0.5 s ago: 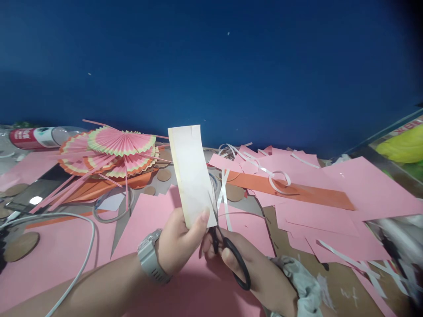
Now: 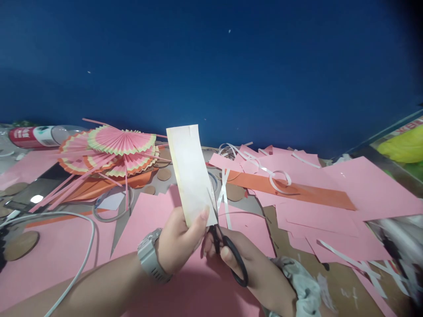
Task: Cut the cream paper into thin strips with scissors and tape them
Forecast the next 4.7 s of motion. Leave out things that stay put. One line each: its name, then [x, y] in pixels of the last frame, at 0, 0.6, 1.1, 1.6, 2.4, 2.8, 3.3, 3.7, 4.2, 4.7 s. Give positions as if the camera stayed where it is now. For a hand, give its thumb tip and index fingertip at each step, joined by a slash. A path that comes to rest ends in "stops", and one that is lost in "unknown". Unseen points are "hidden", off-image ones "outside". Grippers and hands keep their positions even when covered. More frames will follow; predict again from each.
cream paper strip: [192, 176] [190, 176] [190, 178] [187, 180] [187, 179] [186, 179] [192, 184] [196, 188] [195, 186] [193, 186]
left hand: [208, 208]/[208, 248] [205, 207]/[201, 236] [200, 205]/[204, 217] [192, 196]/[196, 216] [191, 195]/[196, 213] [191, 196]/[196, 212] [196, 199]/[201, 216] [200, 201]/[203, 220] [200, 202]/[205, 224] [200, 200]/[203, 220]
right hand: [217, 244]/[219, 258] [213, 242]/[216, 260] [212, 245]/[214, 263] [215, 244]/[212, 262] [214, 243]/[211, 263] [213, 243]/[210, 262] [216, 242]/[214, 262] [219, 238]/[217, 260] [217, 238]/[213, 260] [216, 237]/[210, 256]

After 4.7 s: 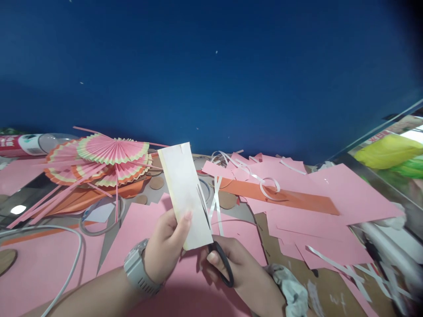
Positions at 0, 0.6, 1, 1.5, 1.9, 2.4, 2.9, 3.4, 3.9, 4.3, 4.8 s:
cream paper strip: [185, 195] [190, 199] [194, 202] [199, 206] [198, 206] [198, 207] [199, 207] stops
black-handled scissors: [212, 240] [215, 238] [217, 240] [219, 238] [219, 238] [219, 236] stops
left hand: [192, 210]/[195, 230] [196, 214]/[202, 238] [199, 216]/[205, 239] [204, 221]/[214, 247] [205, 223]/[212, 250] [204, 221]/[215, 245] [206, 222]/[216, 245] [206, 222]/[219, 247] stops
right hand: [206, 249]/[201, 268] [207, 246]/[202, 269] [211, 248]/[207, 274] [219, 243]/[206, 270] [217, 244]/[206, 272] [218, 241]/[209, 272] [216, 241]/[210, 270] [216, 241]/[208, 270] [217, 241]/[210, 269] [217, 240]/[204, 266] [217, 239]/[202, 262]

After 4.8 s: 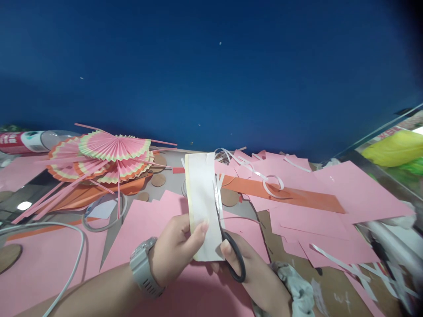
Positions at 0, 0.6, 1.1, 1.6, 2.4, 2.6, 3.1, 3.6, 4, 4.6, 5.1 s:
cream paper strip: [203, 206] [204, 207] [206, 208] [206, 209] [207, 210] [207, 211] [198, 225] [200, 227] [201, 228] [202, 229] [202, 231]
black-handled scissors: [223, 232] [223, 231] [223, 230] [224, 230] [224, 230] [224, 230] [216, 239] stops
left hand: [211, 221]/[222, 246] [210, 221]/[219, 245] [212, 222]/[220, 248] [213, 224]/[216, 250] [212, 226]/[211, 249] [213, 225]/[211, 250] [193, 210]/[198, 228] [198, 212]/[199, 230] [197, 213]/[199, 231] [199, 214]/[201, 232] [201, 215]/[202, 233]
right hand: [220, 237]/[205, 259] [218, 236]/[205, 260] [219, 235]/[209, 257] [219, 236]/[203, 248] [217, 234]/[199, 239] [218, 234]/[198, 234] [209, 249]/[209, 269] [214, 250]/[206, 260] [214, 249]/[205, 260] [212, 246]/[206, 260] [213, 247]/[209, 262]

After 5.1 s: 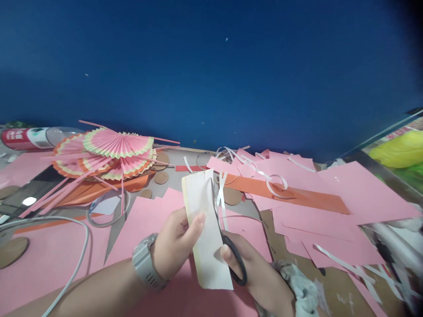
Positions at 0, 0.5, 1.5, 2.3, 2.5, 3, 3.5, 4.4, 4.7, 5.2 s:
cream paper strip: [206, 229] [207, 232] [208, 235] [208, 249] [207, 249] [208, 249] [208, 250] [210, 253] stops
right hand: [216, 245]/[212, 260] [216, 242]/[214, 259] [217, 241]/[206, 255] [216, 253]/[207, 266] [215, 253]/[204, 265] [216, 251]/[206, 262] unknown

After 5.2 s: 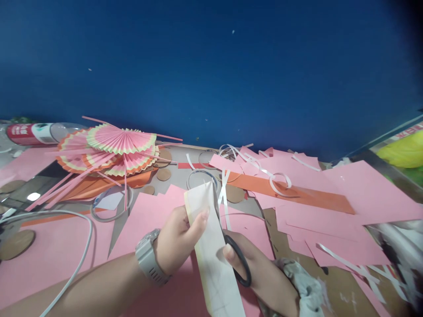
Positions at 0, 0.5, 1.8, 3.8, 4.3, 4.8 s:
right hand: [218, 245]/[222, 263] [218, 245]/[219, 259] [217, 240]/[220, 260] [217, 248]/[210, 260] [217, 247]/[211, 257] [216, 245]/[209, 255]

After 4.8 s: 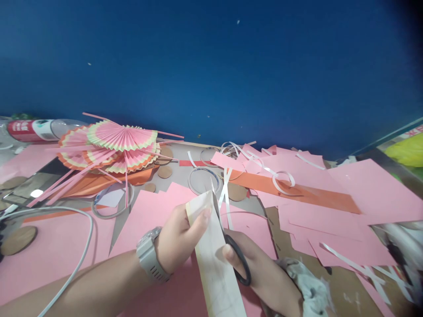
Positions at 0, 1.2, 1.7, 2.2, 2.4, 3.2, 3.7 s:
right hand: [219, 244]/[211, 254] [214, 245]/[218, 264] [218, 243]/[219, 261] [218, 241]/[227, 259] [218, 243]/[227, 260] [219, 240]/[235, 260] [218, 238]/[227, 258]

